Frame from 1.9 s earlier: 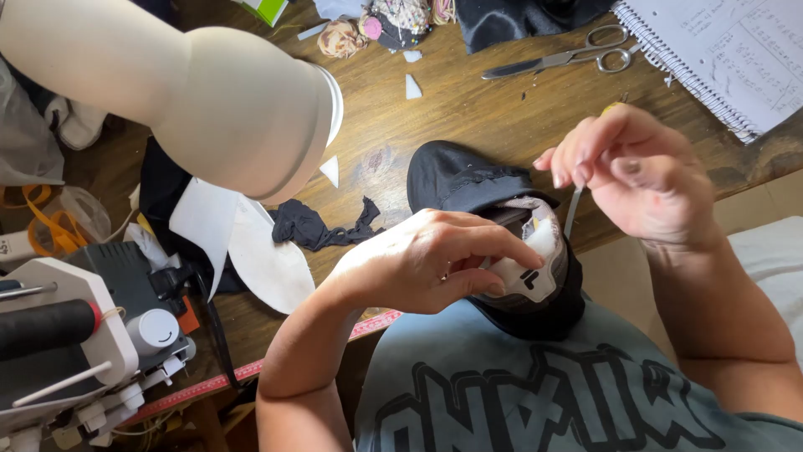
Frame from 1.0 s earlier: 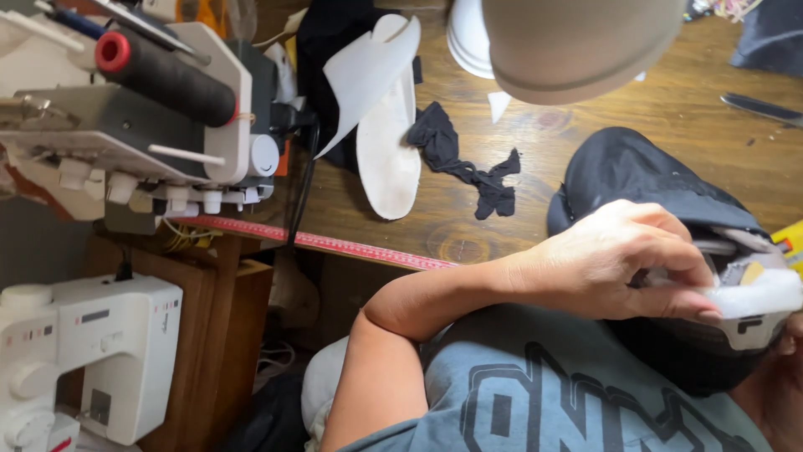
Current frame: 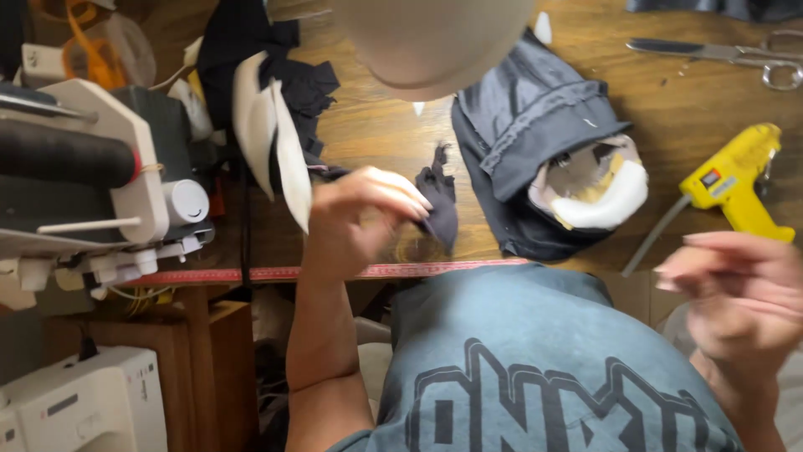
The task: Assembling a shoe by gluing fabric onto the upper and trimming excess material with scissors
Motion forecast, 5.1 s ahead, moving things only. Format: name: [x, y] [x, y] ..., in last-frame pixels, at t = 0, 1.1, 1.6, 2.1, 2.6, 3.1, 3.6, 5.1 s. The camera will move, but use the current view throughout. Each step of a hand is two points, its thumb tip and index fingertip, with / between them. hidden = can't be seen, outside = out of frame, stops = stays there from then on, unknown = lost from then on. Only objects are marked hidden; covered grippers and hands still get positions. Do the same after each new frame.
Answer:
wrinkled black stretch fabric: [433, 201] [430, 180] [512, 226] [482, 212] [455, 203] [405, 168] [431, 214] [430, 202]
white insole: [292, 163] [292, 163] [336, 191] [256, 161] [293, 253] stops
pointed white material piece: [255, 119] [255, 119] [312, 149] [282, 106] stops
left hand: [415, 201]/[417, 218] [364, 132]/[358, 140] [392, 252]/[369, 155] [365, 148]/[333, 99] [363, 152]/[362, 151] [308, 130]/[286, 114] [321, 154]/[325, 159] [375, 144]/[347, 144]
right hand: [681, 270]/[700, 239] [512, 257]/[523, 200] [577, 254]/[563, 265] [582, 308]/[584, 329] [526, 281]/[531, 268] [533, 209]/[545, 209] [550, 269]/[570, 262] [560, 236]/[572, 241]

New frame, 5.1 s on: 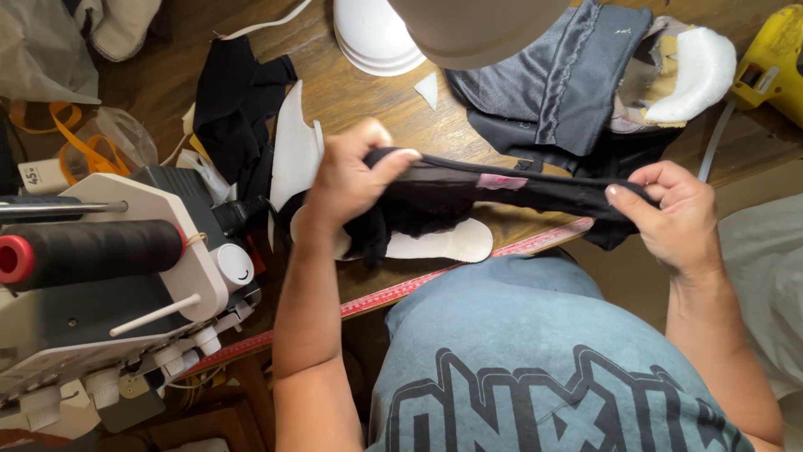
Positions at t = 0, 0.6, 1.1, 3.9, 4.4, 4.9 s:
wrinkled black stretch fabric: [477, 195] [425, 187] [414, 178] hidden [457, 186] [477, 187]
metal scissors: hidden hidden hidden [663, 318] [607, 297] [597, 280]
left hand: [414, 152]/[386, 161] [339, 239]/[343, 238] [370, 232]/[375, 230] unknown
right hand: [615, 188]/[630, 189] [614, 238]/[595, 234] [506, 227]/[503, 201] [642, 350]/[611, 294] [623, 351]/[582, 283] [625, 333]/[579, 269]

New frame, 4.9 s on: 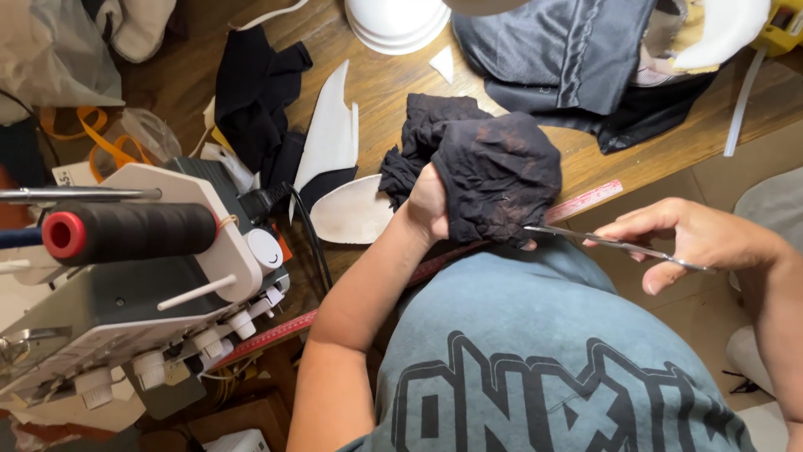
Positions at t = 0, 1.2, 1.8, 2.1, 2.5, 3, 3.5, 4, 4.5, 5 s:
wrinkled black stretch fabric: [487, 169] [477, 158] [483, 167] [471, 170] [467, 166] [462, 160] [465, 163] stops
metal scissors: [615, 245] [583, 245] [582, 243] [601, 243] [595, 247] [598, 250] [582, 247] [586, 258] [563, 251] [557, 243]
left hand: [455, 352]/[462, 361] [456, 128]/[520, 133] [479, 133]/[542, 165] [431, 168]/[462, 177] [461, 227]/[417, 186] [491, 246]/[482, 177] [494, 238]/[484, 159] [489, 240]/[466, 143] [487, 233]/[450, 130] [487, 235]/[458, 129]
right hand: [646, 294]/[596, 236] [601, 295]/[571, 248] [611, 294]/[585, 258] [635, 299]/[603, 263] [624, 295]/[594, 266] [644, 292]/[591, 267] [615, 296]/[570, 263] [640, 305]/[588, 283] [606, 301]/[552, 272] [578, 306]/[583, 278]

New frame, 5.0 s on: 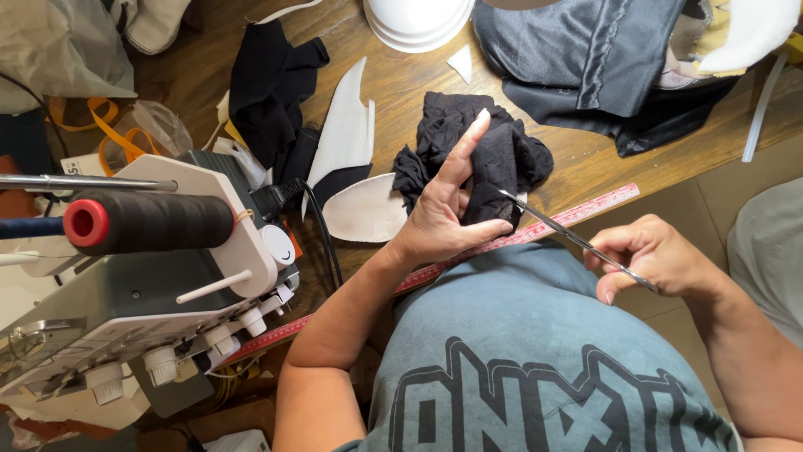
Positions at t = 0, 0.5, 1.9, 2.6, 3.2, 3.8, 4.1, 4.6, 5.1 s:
wrinkled black stretch fabric: [487, 157] [490, 155] [476, 143] [459, 159] [489, 155] [529, 192] [554, 183] [469, 184] [501, 187]
metal scissors: [575, 239] [561, 234] [571, 252] [615, 229] [612, 113] [707, 115] outside [628, 100] [614, 180]
left hand: [511, 226]/[484, 117] [528, 229]/[492, 119] [502, 200]/[451, 104] [432, 218]/[403, 146] [503, 243]/[477, 164] [498, 229]/[488, 215] [423, 189]/[425, 179] [384, 213]/[395, 206] [494, 184]/[481, 182]
right hand: [596, 302]/[600, 274] [578, 297]/[576, 268] [603, 305]/[564, 292] [574, 281]/[593, 267] [523, 160]/[554, 143] [615, 231]/[677, 162] outside [572, 169]/[593, 140] [569, 216]/[581, 198]

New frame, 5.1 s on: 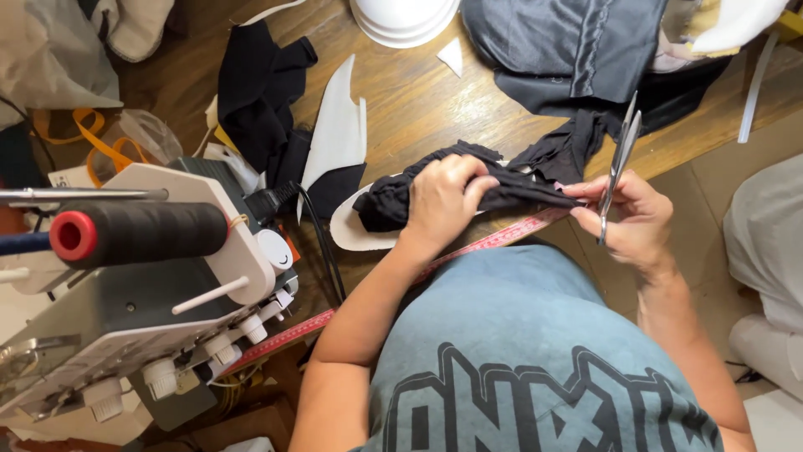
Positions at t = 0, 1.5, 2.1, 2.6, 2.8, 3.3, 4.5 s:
wrinkled black stretch fabric: [502, 182] [453, 180] [458, 184] [456, 188] [463, 193] [455, 191] [451, 188]
metal scissors: [616, 169] [634, 241] [567, 237] [586, 252] [566, 244] [564, 246] [515, 263]
left hand: [495, 180]/[481, 178] [498, 251]/[501, 247] [524, 277]/[497, 265] [538, 277]/[483, 278] [556, 288]/[486, 290] [548, 302]/[478, 302] [417, 326]/[412, 337]
right hand: [572, 209]/[583, 190] [671, 274]/[647, 261] [604, 265]/[584, 264] [631, 277]/[613, 282] [600, 263]/[577, 276] [599, 258]/[591, 272] [549, 272]/[543, 282]

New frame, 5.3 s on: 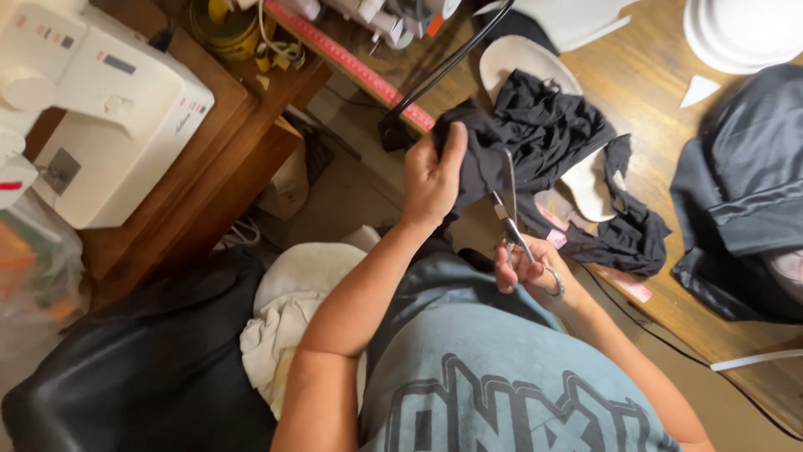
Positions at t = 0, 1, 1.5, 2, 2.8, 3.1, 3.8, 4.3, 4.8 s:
wrinkled black stretch fabric: [546, 144] [661, 145] [611, 154] [611, 152] [660, 177] stops
black fabric cutout: hidden hidden hidden hidden hidden [559, 130] [543, 209] [731, 324] outside
metal scissors: [512, 229] [600, 207] [593, 198] [569, 206] [562, 183] [567, 165] [599, 122] [655, 127] [655, 127]
left hand: [459, 117]/[465, 151] [744, 81]/[719, 87] [591, 74]/[603, 91] [608, 52]/[599, 84] [631, 58]/[631, 101] [576, 73]/[589, 66] [584, 204]/[601, 194] [712, 310]/[724, 300] outside
right hand: [534, 268]/[500, 259] [602, 255]/[550, 240] [614, 252]/[549, 231] [606, 255]/[518, 229] [598, 229]/[511, 214] [545, 193]/[529, 202] [587, 167]/[615, 133] [735, 332]/[751, 328] outside

